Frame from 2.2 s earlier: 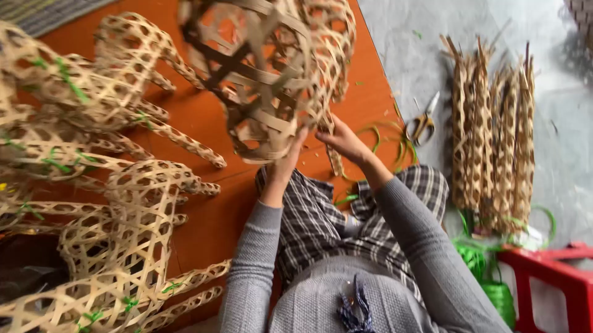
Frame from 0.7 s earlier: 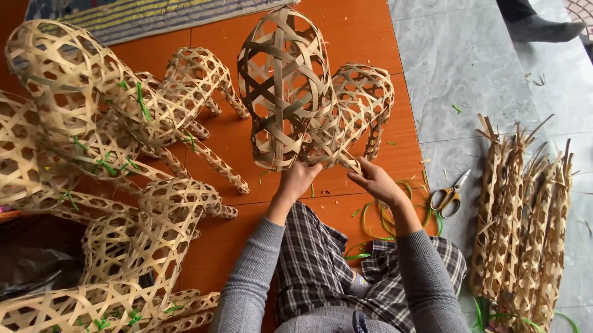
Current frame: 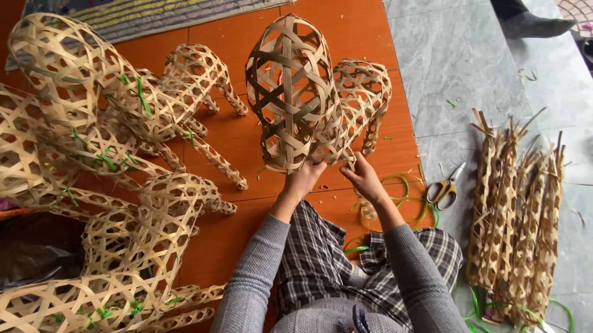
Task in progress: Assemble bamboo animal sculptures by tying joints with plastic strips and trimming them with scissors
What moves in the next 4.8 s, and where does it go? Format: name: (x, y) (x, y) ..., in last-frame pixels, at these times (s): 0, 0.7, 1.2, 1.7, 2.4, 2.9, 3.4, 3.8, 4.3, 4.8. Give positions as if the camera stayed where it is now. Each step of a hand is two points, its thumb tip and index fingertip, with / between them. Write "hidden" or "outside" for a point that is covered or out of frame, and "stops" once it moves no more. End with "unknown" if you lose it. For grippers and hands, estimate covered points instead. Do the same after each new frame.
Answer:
woven bamboo horse frame: (329, 111) (342, 124) (318, 121) (313, 119) (356, 162) (360, 161) (358, 160) (353, 156) stops
green plastic tying strip: (394, 199) (394, 199) (394, 199) (394, 199) (394, 199) (394, 199) (394, 195) (373, 194) (401, 228) (455, 244)
left hand: (315, 165)/(316, 165) (337, 166)/(325, 153) (326, 171)/(319, 159) (315, 167)/(294, 151) (334, 181)/(332, 182) (348, 179)/(341, 183) (337, 178)/(326, 179) (362, 214)/(366, 207) (362, 215)/(364, 207) (286, 179)/(284, 173)
right hand: (337, 169)/(342, 157) (347, 168)/(353, 157) (333, 167)/(338, 156) (326, 180)/(336, 155) (337, 200)/(350, 184) (343, 201)/(350, 182) (389, 193)/(391, 184) (377, 206)/(376, 205) (450, 258)/(444, 259) outside

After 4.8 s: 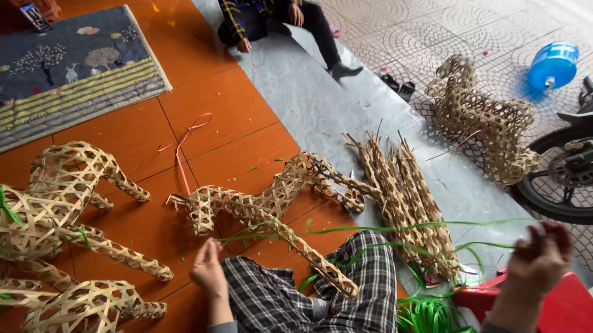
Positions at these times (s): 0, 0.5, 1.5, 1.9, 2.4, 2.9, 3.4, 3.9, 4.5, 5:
green plastic tying strip: (371, 228) (395, 236) (318, 246) (340, 244) (309, 251) (303, 240) (296, 255) (281, 234) (295, 214) (271, 229)
left hand: (213, 243)/(209, 239) (208, 235)/(207, 226) (244, 244)/(245, 235) (205, 254)/(205, 244) (309, 250)/(315, 245) (259, 242)/(263, 239) (292, 275)/(293, 275) (277, 238)/(277, 235) (271, 247)/(269, 239) (270, 238)/(270, 235)
right hand: (538, 233)/(557, 225) (556, 221)/(540, 210) (377, 257)/(371, 263) (446, 242)/(442, 246) (308, 272)/(300, 239) (340, 238)/(339, 243) (306, 210)/(304, 212) (280, 236)/(276, 230) (276, 226)/(277, 225) (265, 223)/(265, 225)

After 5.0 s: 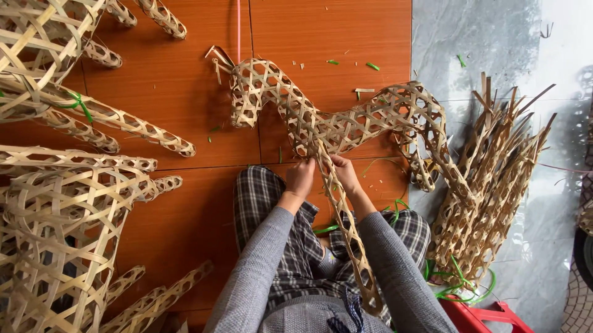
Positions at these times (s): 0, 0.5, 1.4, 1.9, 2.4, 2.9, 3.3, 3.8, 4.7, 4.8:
green plastic tying strip: (322, 163) (311, 162) (323, 163) (309, 160) (325, 162) (322, 178) (331, 178) (325, 172) (361, 174) (363, 174)
left hand: (314, 165)/(315, 161) (292, 165)/(292, 167) (323, 160)/(326, 156) (321, 158)/(317, 154) (319, 154)/(320, 155) (325, 160)/(320, 168) (327, 151)/(325, 164) (324, 165)/(324, 163) (333, 171)/(338, 165) (335, 169)/(341, 162)
right hand: (320, 160)/(319, 162) (323, 162)/(320, 160) (329, 150)/(323, 145) (325, 165)/(326, 161) (326, 157)/(325, 154) (330, 163)/(336, 162) (331, 153)/(336, 157) (331, 169)/(331, 157) (335, 160)/(326, 148) (332, 161)/(328, 158)

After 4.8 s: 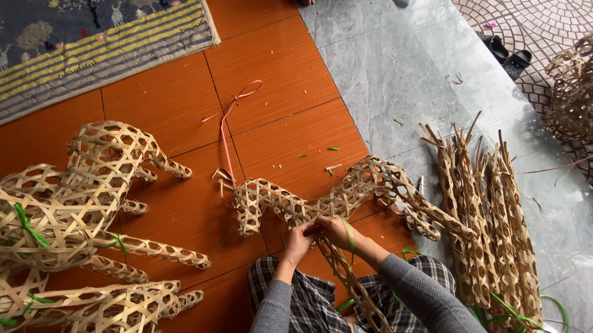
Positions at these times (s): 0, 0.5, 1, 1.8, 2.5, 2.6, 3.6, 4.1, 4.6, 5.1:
scissors with brass-colored handles: (420, 198) (420, 198) (420, 198) (420, 198) (421, 209) (410, 217) (346, 247) (357, 247) stops
green plastic tying strip: (347, 231) (310, 234) (315, 225) (324, 231) (355, 221) (356, 223) (348, 216) (334, 222) (337, 247) (357, 258)
left hand: (323, 234)/(325, 227) (318, 230)/(311, 218) (317, 235)/(317, 228) (329, 237)/(323, 226) (333, 233)/(328, 231) (333, 231)/(329, 229) (331, 233)/(330, 235) (324, 230)/(324, 230) (323, 251)/(323, 253) (345, 277)/(344, 276)
right hand: (320, 229)/(315, 228) (318, 232)/(321, 233) (319, 230)/(317, 232) (451, 223)/(460, 196) (413, 234)/(415, 230) (408, 235)/(421, 224) (332, 262)/(337, 246) (366, 267)/(367, 256) (379, 249)/(357, 244) (388, 210)/(380, 227)

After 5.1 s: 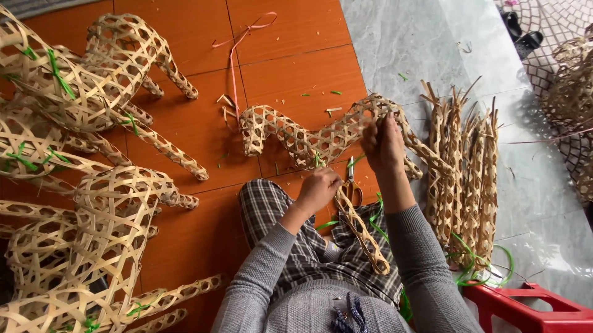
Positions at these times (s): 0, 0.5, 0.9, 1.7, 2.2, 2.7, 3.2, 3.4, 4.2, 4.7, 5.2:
woven bamboo horse frame: (331, 141) (331, 141) (331, 141) (331, 65) (354, 110) (349, 119) (343, 127) (344, 128) (346, 134) (344, 135) (347, 128)
green plastic tying strip: (354, 162) (319, 159) (325, 165) (352, 142) (348, 155) (344, 153) (347, 153) (347, 158) (405, 322) outside (341, 145)
left hand: (339, 184)/(338, 184) (327, 167)/(326, 165) (293, 147)/(291, 145) (315, 86)/(313, 85) (344, 133)/(339, 128) (332, 129)/(331, 125) (326, 127)/(331, 115) (326, 129)/(332, 136) (329, 136)/(332, 147) (325, 138)/(333, 142) (326, 141)/(332, 132)
right hand: (392, 113)/(382, 129) (329, 177)/(322, 170) (336, 167)/(334, 167) (350, 140)/(345, 130) (339, 158)/(356, 134) (332, 154)/(336, 134) (332, 154)/(332, 159) (333, 157)/(330, 153) outside outside (342, 146)/(342, 150)

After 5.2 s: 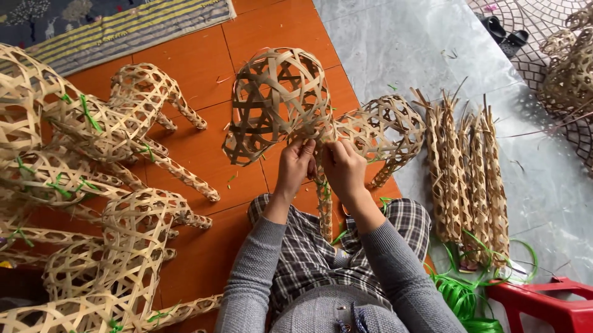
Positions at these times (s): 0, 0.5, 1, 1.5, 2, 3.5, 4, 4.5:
green plastic tying strip: (326, 143) (315, 143) (316, 138) (312, 144) (326, 134) (321, 145) (319, 144) (316, 140)
left hand: (313, 142)/(318, 135) (307, 135)/(317, 138) (310, 138)/(311, 139) (311, 153)/(311, 159) (328, 146)/(326, 140) (314, 133)/(321, 137) (313, 144)/(317, 140) (310, 154)/(311, 158)
right hand: (328, 145)/(328, 147) (319, 143)/(313, 140) (322, 146)/(319, 131) (331, 139)/(333, 138) (325, 154)/(323, 155) (326, 141)/(318, 132) (323, 141)/(324, 143) (334, 129)/(338, 133)

